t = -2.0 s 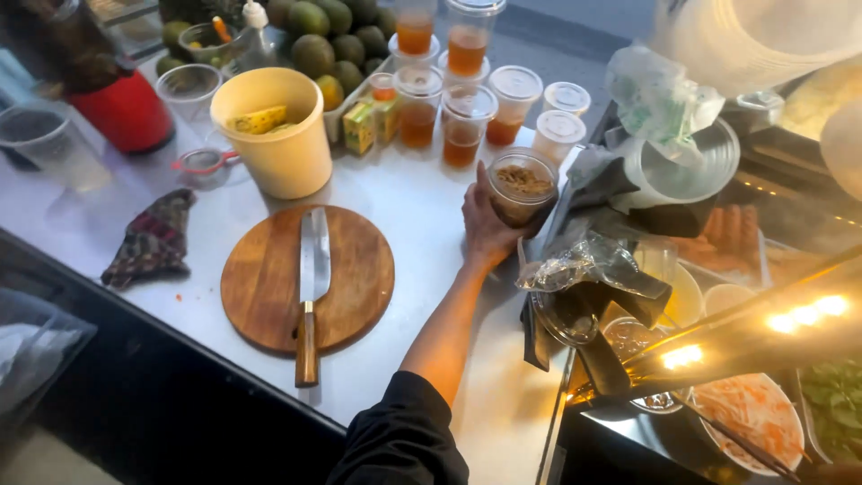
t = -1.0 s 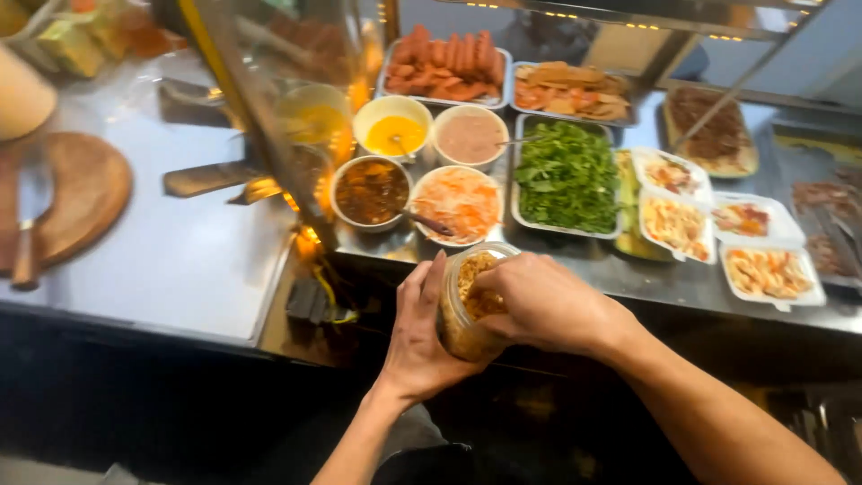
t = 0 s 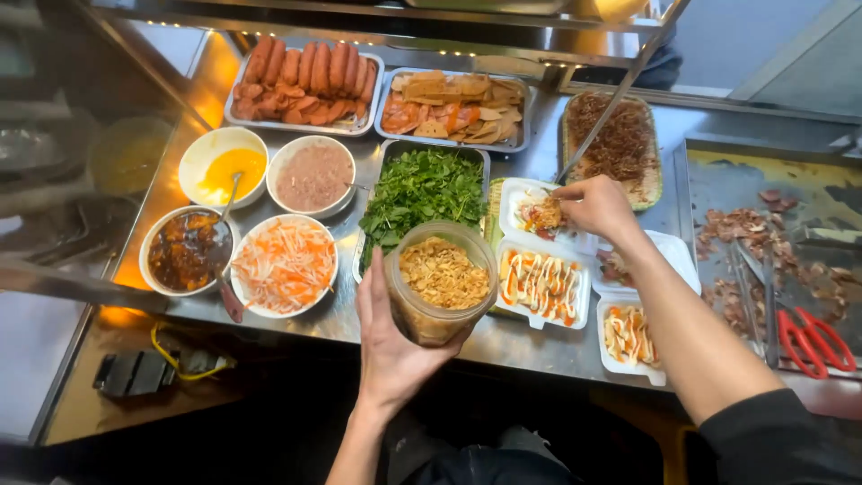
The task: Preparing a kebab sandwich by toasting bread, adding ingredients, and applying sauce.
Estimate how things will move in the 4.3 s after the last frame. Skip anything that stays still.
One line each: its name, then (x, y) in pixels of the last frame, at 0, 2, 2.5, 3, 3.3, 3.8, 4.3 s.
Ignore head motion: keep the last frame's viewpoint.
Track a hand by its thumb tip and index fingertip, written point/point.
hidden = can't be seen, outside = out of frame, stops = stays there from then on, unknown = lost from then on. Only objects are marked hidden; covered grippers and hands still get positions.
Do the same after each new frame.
clear jar of fried shallots: (440, 284) (355, 369) outside hidden hidden hidden hidden
white foam takeaway box: (641, 307) (641, 307) (641, 307) (641, 307) (633, 302) (644, 319) (667, 291)
left hand: (469, 336)/(372, 251) (386, 430)/(258, 361) outside unknown
right hand: (565, 205)/(552, 200) (410, 368)/(377, 347) (367, 359)/(371, 341) (675, 238)/(673, 232) (656, 233)/(642, 226) (698, 255)/(684, 254) (754, 263)/(742, 253)

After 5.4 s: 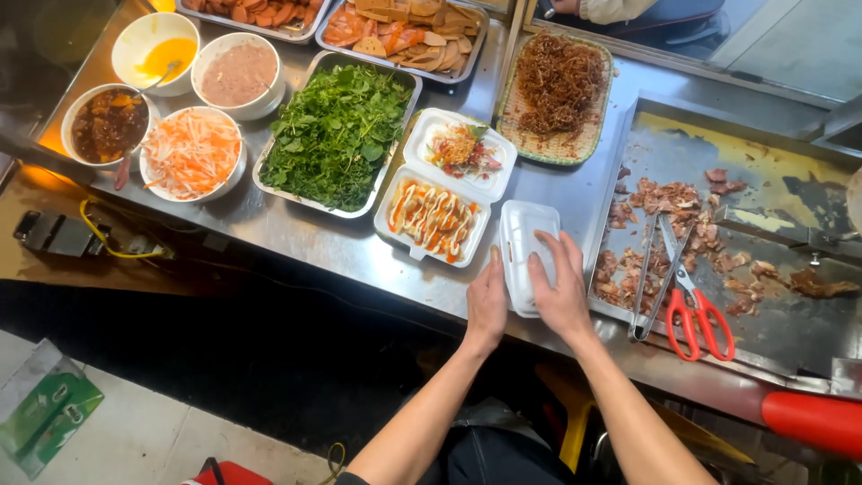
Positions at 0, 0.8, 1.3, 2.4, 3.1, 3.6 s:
white foam takeaway box: (531, 256) (553, 214) (541, 210) stops
white foam takeaway box: (446, 186) (446, 186) (441, 189) (601, 216) (576, 204) (579, 199)
left hand: (496, 255)/(509, 248) (490, 265)/(488, 260) (407, 253)/(409, 252) (519, 204)/(526, 204) (542, 199)/(549, 194) (551, 188)/(558, 187)
right hand: (531, 256)/(537, 235) (536, 218)/(553, 190) (503, 144)/(502, 131) (699, 232)/(682, 226) (592, 210)/(595, 191) (567, 214)/(584, 192)

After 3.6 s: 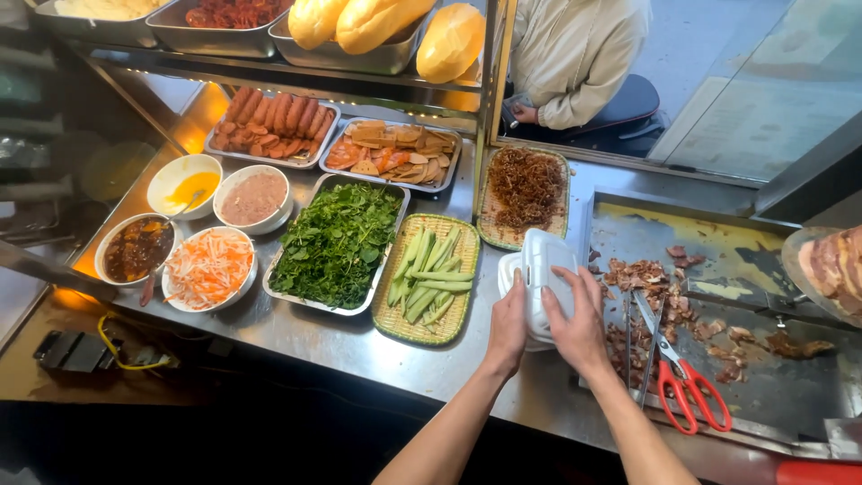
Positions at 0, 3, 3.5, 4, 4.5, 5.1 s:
clear plastic bag: hidden hidden hidden (586, 434) (350, 258) (276, 357)
left hand: (520, 274)/(529, 271) outside outside (499, 320)/(536, 344) (333, 249)/(336, 251) (186, 361)/(196, 343)

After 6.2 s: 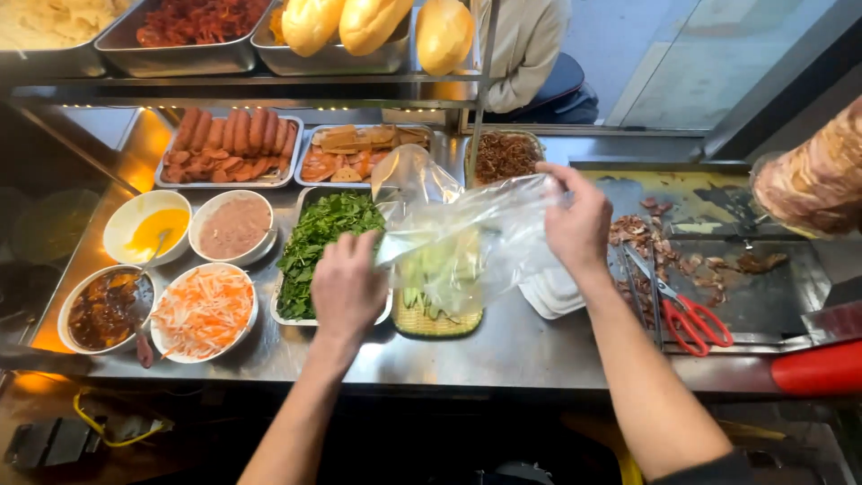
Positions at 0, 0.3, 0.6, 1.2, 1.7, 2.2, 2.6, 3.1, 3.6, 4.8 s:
white foam takeaway box: (545, 299) (545, 299) (545, 299) (545, 299) (545, 299) (545, 299) (545, 264) (629, 287) (517, 339) hidden
white foam takeaway box: (555, 276) (555, 276) (557, 257) (483, 326) (498, 317) (503, 333) (517, 329) (534, 335) (488, 382) hidden
clear plastic bag: (471, 242) (451, 264) (435, 266) (484, 287) (508, 330) (533, 350) (550, 343) (555, 355) (514, 359) hidden
left hand: (384, 259)/(388, 236) (393, 275)/(385, 275) (367, 236)/(363, 242) (423, 280)/(426, 257) (447, 345)/(460, 316) (453, 321)/(474, 310) (470, 341)/(485, 334) (479, 344)/(490, 328) (453, 362)/(485, 368) unknown
right hand: (522, 222)/(517, 173) (565, 233)/(589, 221) (559, 254)/(578, 254) (509, 318)/(481, 323) (498, 319)/(502, 308) (595, 332)/(571, 325) (545, 255)/(573, 255) (651, 271)/(612, 249) (519, 346)/(520, 336) outside

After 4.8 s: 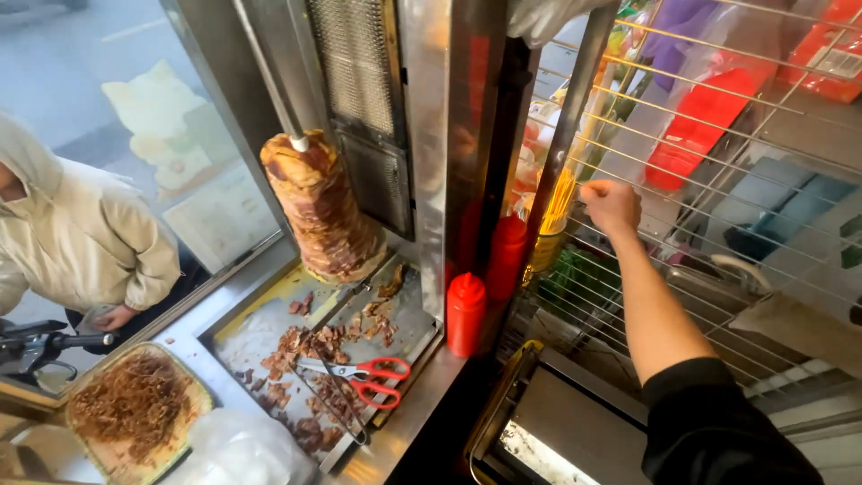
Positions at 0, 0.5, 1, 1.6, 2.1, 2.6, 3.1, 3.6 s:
white foam takeaway box: hidden hidden outside outside outside outside outside (100, 364)
clear plastic bag: hidden hidden outside outside outside outside outside (75, 362)
wooden skewers: hidden (576, 189) (507, 335) (243, 484) hidden hidden hidden hidden
right hand: (578, 189)/(583, 185) (584, 178)/(589, 173) (482, 301)/(480, 308) (273, 446)/(273, 447) outside outside outside/(84, 444) (9, 288)/(14, 293)

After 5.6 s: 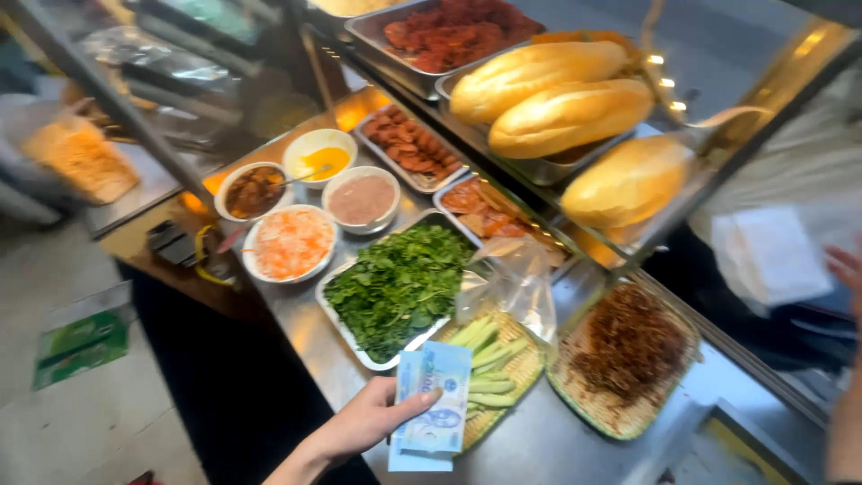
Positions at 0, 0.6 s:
blue banknotes: (431, 404) (570, 471)
left hand: (436, 397)/(446, 406) (564, 482)/(554, 479)
right hand: (856, 237)/(856, 225) (575, 456)/(566, 462)

